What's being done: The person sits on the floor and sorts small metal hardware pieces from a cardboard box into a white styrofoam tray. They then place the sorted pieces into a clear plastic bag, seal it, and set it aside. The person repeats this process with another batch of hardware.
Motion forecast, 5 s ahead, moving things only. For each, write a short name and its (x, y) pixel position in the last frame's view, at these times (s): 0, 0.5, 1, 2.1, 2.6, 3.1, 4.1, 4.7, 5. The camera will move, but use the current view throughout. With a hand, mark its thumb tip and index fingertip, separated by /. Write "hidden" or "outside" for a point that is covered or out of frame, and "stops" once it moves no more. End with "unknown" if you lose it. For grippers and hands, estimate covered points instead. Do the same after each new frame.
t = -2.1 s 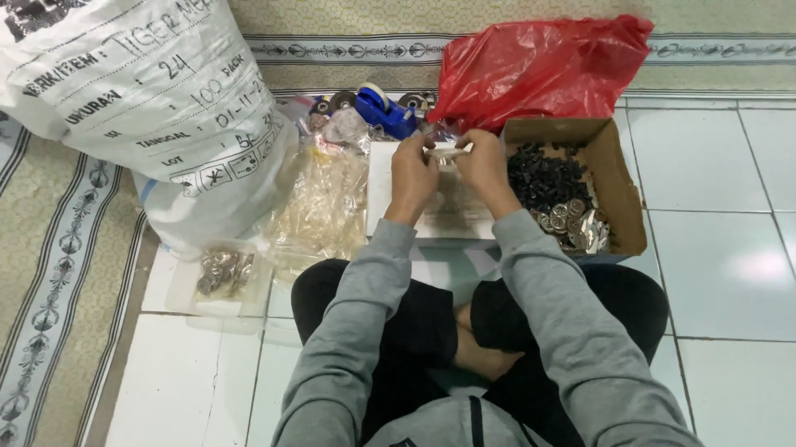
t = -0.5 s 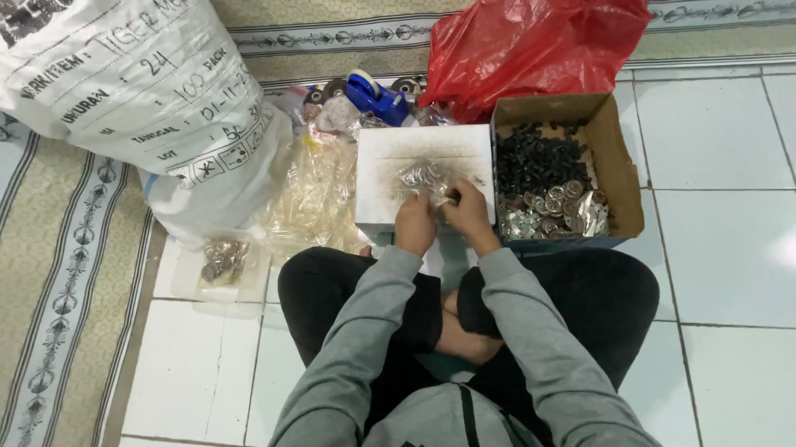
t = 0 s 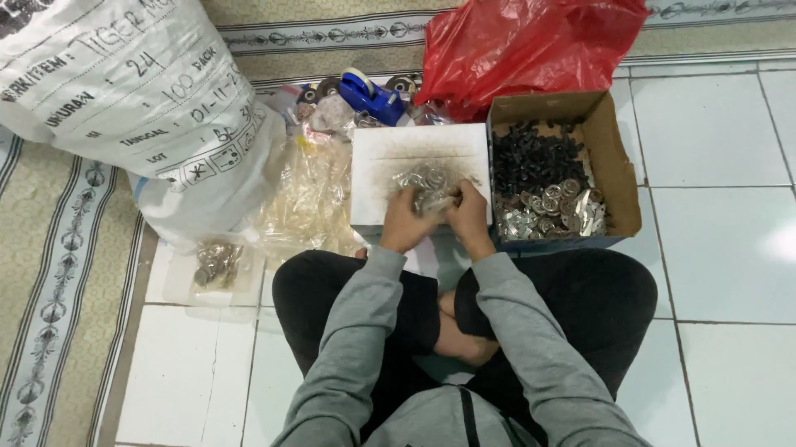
clear plastic bag of metal hardware: (427, 186) (438, 173) (426, 177) (429, 170) (428, 174) (428, 175) (429, 173) (434, 158) (430, 162)
left hand: (443, 216)/(425, 190) (419, 171)/(419, 144) (421, 213)/(422, 197) (406, 165)/(397, 136) (417, 212)/(417, 191) (427, 217)/(425, 216) (421, 222)/(426, 209) (422, 175)/(425, 151) (422, 212)/(423, 211)
right hand: (454, 202)/(451, 195) (460, 202)/(459, 195) (440, 215)/(440, 190) (436, 174)/(446, 152) (438, 223)/(436, 198) (452, 216)/(449, 211) (450, 218)/(444, 213) (447, 211)/(427, 197) (444, 218)/(438, 207)

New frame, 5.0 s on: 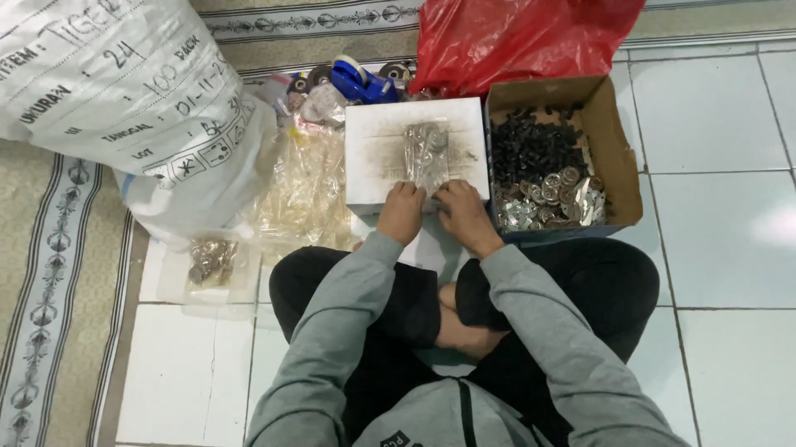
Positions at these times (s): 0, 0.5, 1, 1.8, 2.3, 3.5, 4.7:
clear plastic bag of metal hardware: (427, 151) (424, 150) (423, 152) (422, 153) (424, 147) (406, 151) (412, 155)
left hand: (418, 203)/(419, 202) (411, 199)/(419, 190) (415, 188)/(415, 180) (427, 187)/(424, 175) (418, 165)/(415, 166) (426, 196)/(432, 164) (448, 198)/(438, 170)
right hand: (441, 209)/(435, 198) (447, 204)/(438, 198) (444, 181)/(441, 172) (446, 187)/(441, 181) (442, 162)/(446, 165) (387, 98)/(405, 96) (372, 76)/(381, 79)

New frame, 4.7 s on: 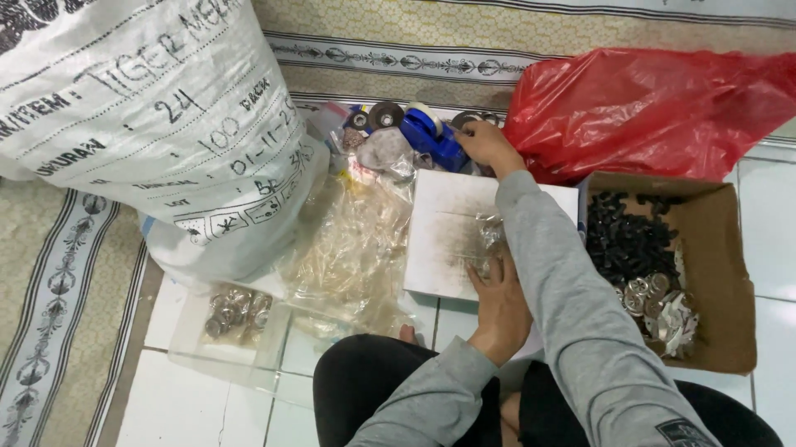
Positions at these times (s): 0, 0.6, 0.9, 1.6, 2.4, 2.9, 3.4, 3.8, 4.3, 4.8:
clear plastic bag of metal hardware: (490, 236) (499, 239) (497, 238) (496, 231) (503, 239) (501, 247) (507, 248) (511, 258) stops
strip of clear tape: hidden (466, 141) (477, 150) (510, 242) (529, 259) hidden hidden hidden hidden hidden
left hand: (528, 295)/(520, 260) (529, 307)/(524, 266) (525, 300)/(519, 274) (523, 314)/(515, 267) (509, 277)/(508, 270) (491, 240)/(497, 235) (520, 275)/(497, 249) (500, 260)/(474, 229) (514, 291)/(520, 253) (501, 263)/(473, 233)
right hand: (454, 132)/(460, 133) (469, 146)/(474, 145) (478, 155)/(478, 155) (515, 242)/(518, 235) (546, 255)/(554, 253) (528, 245)/(529, 236) (517, 248)/(530, 235) (522, 245)/(529, 229) (520, 279)/(534, 244) (534, 266)/(546, 244)

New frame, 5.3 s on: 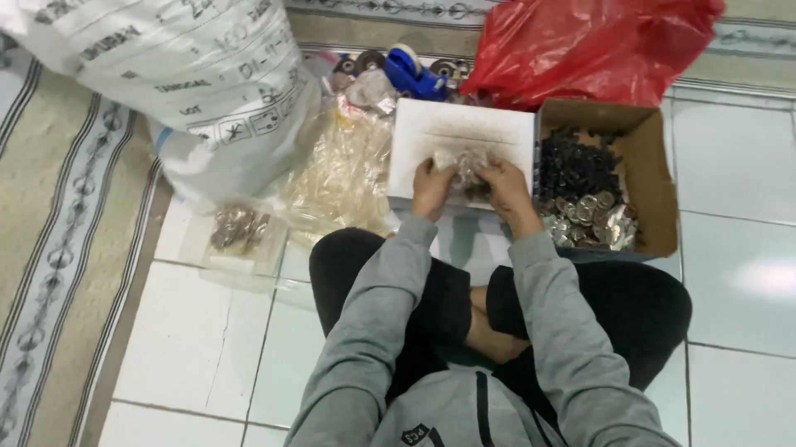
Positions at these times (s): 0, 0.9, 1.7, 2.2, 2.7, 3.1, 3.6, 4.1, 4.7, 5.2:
clear plastic bag of metal hardware: (469, 175) (237, 225) (244, 240) stops
handful of round silver metal pieces: hidden hidden hidden hidden hidden hidden (605, 200) (616, 201) (497, 198) (494, 191)
left hand: (455, 163)/(429, 161) (227, 234)/(226, 231) (410, 218)/(412, 192) (450, 211)/(452, 192) (455, 212)/(448, 205) (471, 219)/(475, 198) (482, 213)/(481, 196) (492, 200)/(492, 185) (497, 190)/(494, 182) (493, 184)/(490, 179)
right hand: (466, 165)/(477, 159) (249, 211)/(246, 200) (447, 214)/(444, 181) (460, 240)/(463, 204) (581, 220)/(584, 201) (584, 210)/(579, 205) (591, 211)/(589, 205) (632, 197)/(639, 194) (506, 195)/(513, 184) (509, 187)/(513, 175)

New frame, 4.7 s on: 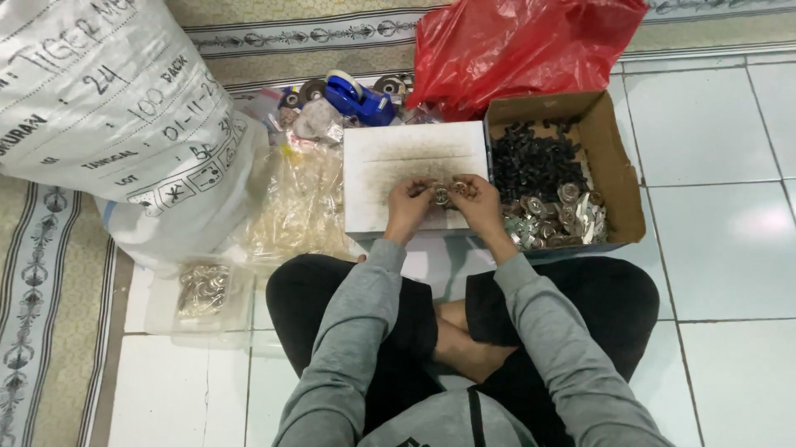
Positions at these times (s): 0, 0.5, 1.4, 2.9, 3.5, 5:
left hand: (435, 188)/(433, 181) (430, 184)/(428, 178) (432, 188)/(424, 164) (528, 205)/(531, 200) (531, 196)/(528, 204) (539, 208)/(539, 195)
right hand: (448, 191)/(454, 178) (449, 183)/(451, 170) (525, 175)/(527, 155) (548, 220)/(556, 218) (549, 221)/(548, 227) (561, 210)/(560, 205)

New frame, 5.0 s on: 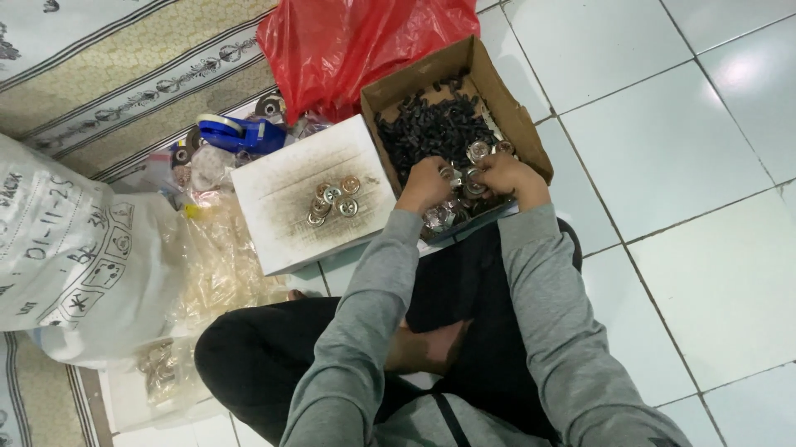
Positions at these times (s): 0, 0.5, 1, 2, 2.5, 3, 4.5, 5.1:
handful of round silver metal pieces: (455, 176) (463, 176) (460, 167) (460, 153) (385, 161) (331, 179) stops
left hand: (451, 183)/(450, 168) (447, 175)/(443, 168) (464, 165)/(459, 164) (461, 153)/(458, 154) (393, 163)/(390, 164) (334, 185)/(335, 181) (310, 194)/(293, 168) (311, 207)/(308, 187)
right hand: (472, 178)/(475, 170) (467, 173)/(472, 165) (463, 158)/(470, 166) (466, 139)/(469, 158) (392, 151)/(402, 170) (330, 167)/(349, 183) (339, 180)/(337, 165) (355, 188)/(352, 166)

